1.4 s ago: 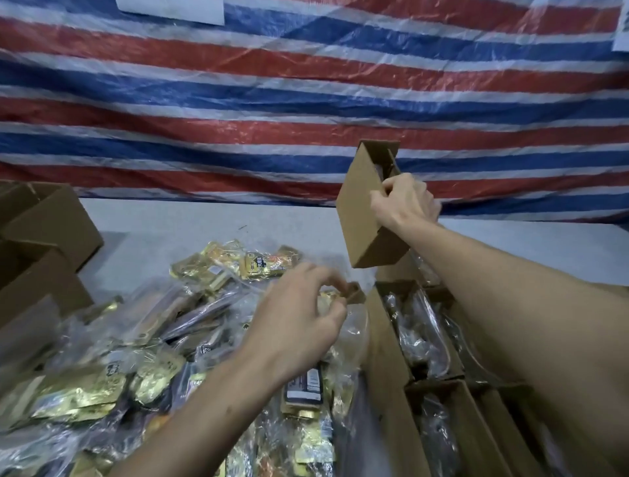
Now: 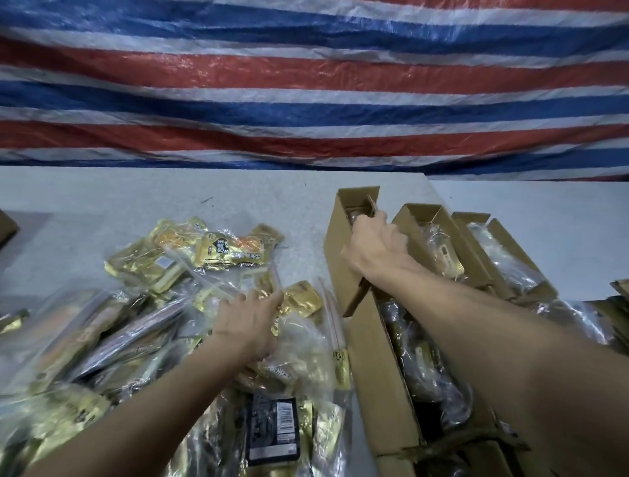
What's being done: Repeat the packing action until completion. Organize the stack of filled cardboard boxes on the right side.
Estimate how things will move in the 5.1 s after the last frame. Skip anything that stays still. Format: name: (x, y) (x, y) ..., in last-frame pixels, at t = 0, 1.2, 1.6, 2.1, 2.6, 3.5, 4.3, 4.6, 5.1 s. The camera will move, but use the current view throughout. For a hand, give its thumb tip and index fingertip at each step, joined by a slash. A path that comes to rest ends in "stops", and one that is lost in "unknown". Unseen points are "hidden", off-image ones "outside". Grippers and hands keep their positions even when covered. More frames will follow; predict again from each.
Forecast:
left hand: (284, 329)/(280, 295) outside outside unknown
right hand: (358, 245)/(362, 233) (88, 454)/(104, 452) outside outside outside unknown

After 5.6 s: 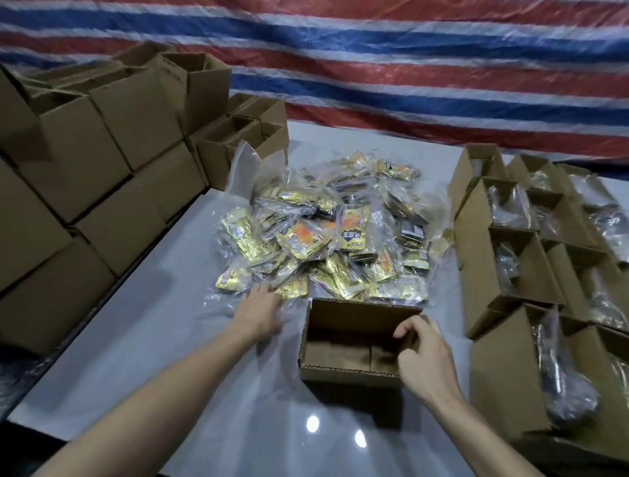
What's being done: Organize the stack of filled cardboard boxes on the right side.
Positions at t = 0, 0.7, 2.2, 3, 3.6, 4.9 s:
small cardboard box: (358, 342) (350, 365) (348, 365) (344, 352) (344, 353) (346, 360)
clear bag of gold snack packets: (283, 289) (278, 268) (354, 373) (337, 354) stops
clear bag of gold snack packets: hidden hidden (275, 270) (275, 270) (275, 286) (265, 296)
left hand: (279, 317)/(279, 309) (297, 178)/(307, 203) (331, 355)/(332, 356) (272, 292)/(265, 270) (283, 307)/(282, 312) (268, 269)/(279, 262)
right hand: (412, 359)/(397, 338) (402, 371)/(392, 351) (395, 366)/(385, 335) (397, 357)/(383, 328) (396, 360)/(382, 333) (400, 362)/(390, 337)

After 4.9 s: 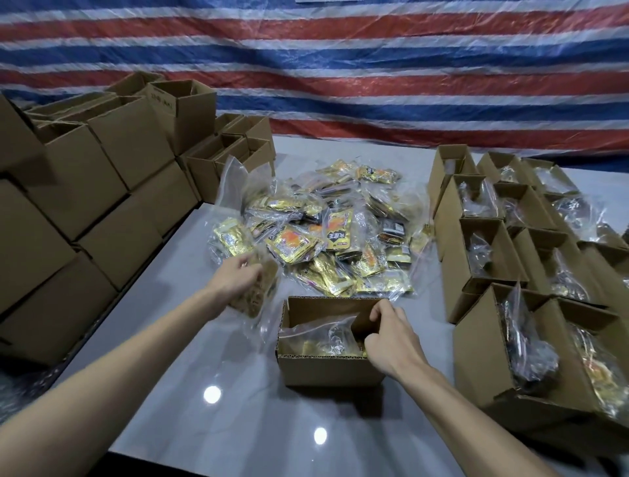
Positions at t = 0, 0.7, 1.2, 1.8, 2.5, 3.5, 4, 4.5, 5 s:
small cardboard box: (330, 342) (325, 365) (330, 357) (333, 347) (330, 343) (326, 328) (367, 330) (414, 343) (428, 325)
clear bag of gold snack packets: (255, 293) (357, 315) (343, 297) (350, 331) (342, 342) (469, 322) stops
clear bag of gold snack packets: (225, 286) (225, 286) (225, 286) (225, 286) (225, 286) (229, 287) (236, 288) (249, 290) (272, 301)
left hand: (257, 268)/(267, 262) (325, 250)/(344, 246) (351, 276)/(353, 278) (360, 349)/(324, 346) (331, 352)/(315, 352) (229, 321)/(217, 304) (231, 303)/(229, 318) (258, 318)/(257, 324) (302, 313)/(302, 332)
right hand: (380, 343)/(371, 321) (370, 348)/(376, 328) (374, 339)/(369, 320) (373, 339)/(370, 317) (373, 339)/(368, 318) (367, 332)/(367, 307) (358, 350)/(403, 342) (388, 360)/(446, 372) (422, 348)/(430, 355)

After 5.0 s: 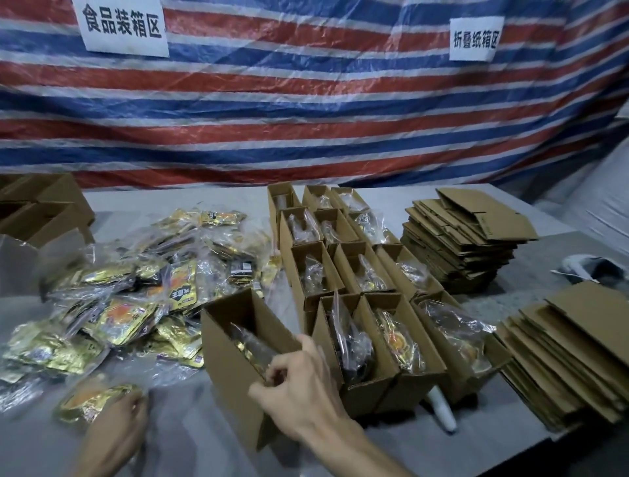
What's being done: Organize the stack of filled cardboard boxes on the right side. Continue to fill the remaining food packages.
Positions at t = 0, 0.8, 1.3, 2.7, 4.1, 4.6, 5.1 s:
small cardboard box: (254, 364) (477, 300) (480, 299) (490, 308) hidden hidden hidden
clear bag of gold snack packets: (96, 401) (207, 399) (201, 403) (206, 385) hidden (148, 401) (158, 410)
left hand: (145, 397)/(147, 421) (229, 363)/(225, 382) (230, 375)/(227, 392) (207, 365)/(207, 377) unknown
right hand: (256, 387)/(268, 389) (488, 297)/(497, 309) (495, 300)/(505, 310) (309, 312)/(312, 297) unknown

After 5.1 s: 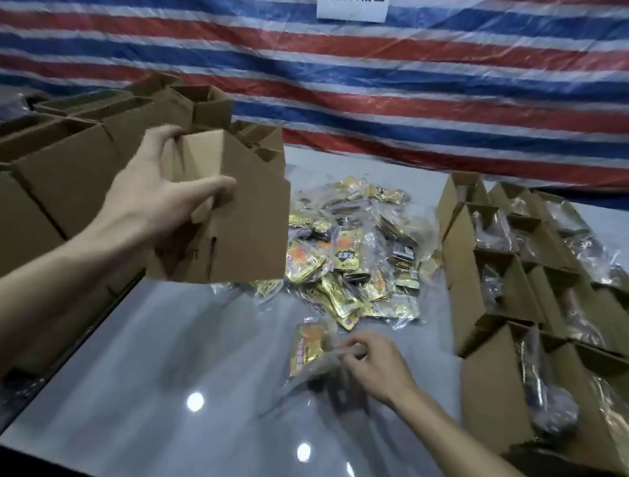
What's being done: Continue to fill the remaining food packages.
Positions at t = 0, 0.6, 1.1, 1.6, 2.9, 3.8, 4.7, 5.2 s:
small cardboard box: (224, 208) (288, 356) (298, 376) (324, 362) (328, 354) (331, 343) (327, 332) (337, 345)
clear bag of gold snack packets: (313, 352) (374, 326) (378, 343) (391, 296) (307, 343) (344, 338) stops
clear bag of gold snack packets: (305, 261) (305, 261) (305, 261) (305, 261) (305, 261) (292, 265) (307, 272) (333, 267)
left hand: (236, 173)/(185, 117) (253, 354)/(253, 391) (236, 420)/(252, 348) (308, 395)/(281, 315) (308, 376)/(293, 305) (305, 374)/(290, 299) (299, 351)/(292, 288) (311, 372)/(301, 302)
right hand: (343, 356)/(337, 350) (401, 296)/(399, 293) (404, 322)/(402, 321) (420, 271)/(418, 270) (297, 346)/(302, 344) (291, 248)/(303, 242) (314, 254)/(312, 259) (345, 249)/(346, 255)

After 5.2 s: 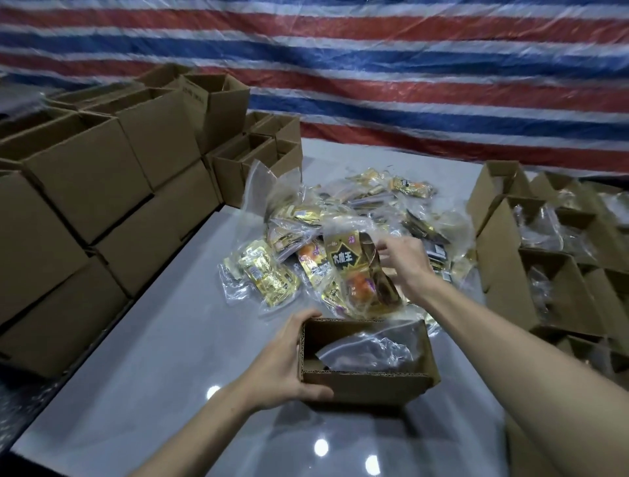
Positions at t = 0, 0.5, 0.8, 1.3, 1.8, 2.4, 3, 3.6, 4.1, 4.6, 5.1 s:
small cardboard box: (366, 360) (367, 362) (364, 364) (355, 360) (357, 358) (357, 358) (374, 378) (390, 382) (558, 353) outside outside
clear bag of gold snack packets: (360, 270) (395, 244) (401, 295) (350, 336) (348, 344) (379, 349) (499, 405) stops
left hand: (337, 390)/(324, 310) (336, 393)/(340, 359) (334, 390)/(337, 356) (333, 389)/(311, 296) (337, 379)/(319, 293) (335, 381)/(322, 295) (337, 409)/(347, 313) (379, 340)/(365, 353) (491, 252)/(499, 241) outside outside
right hand: (372, 250)/(374, 257) (414, 216)/(422, 215) (422, 278)/(417, 269) (357, 308)/(346, 308) (364, 338)/(355, 333) (355, 355)/(364, 377) (421, 431)/(419, 391) (453, 385)/(430, 372) outside outside outside

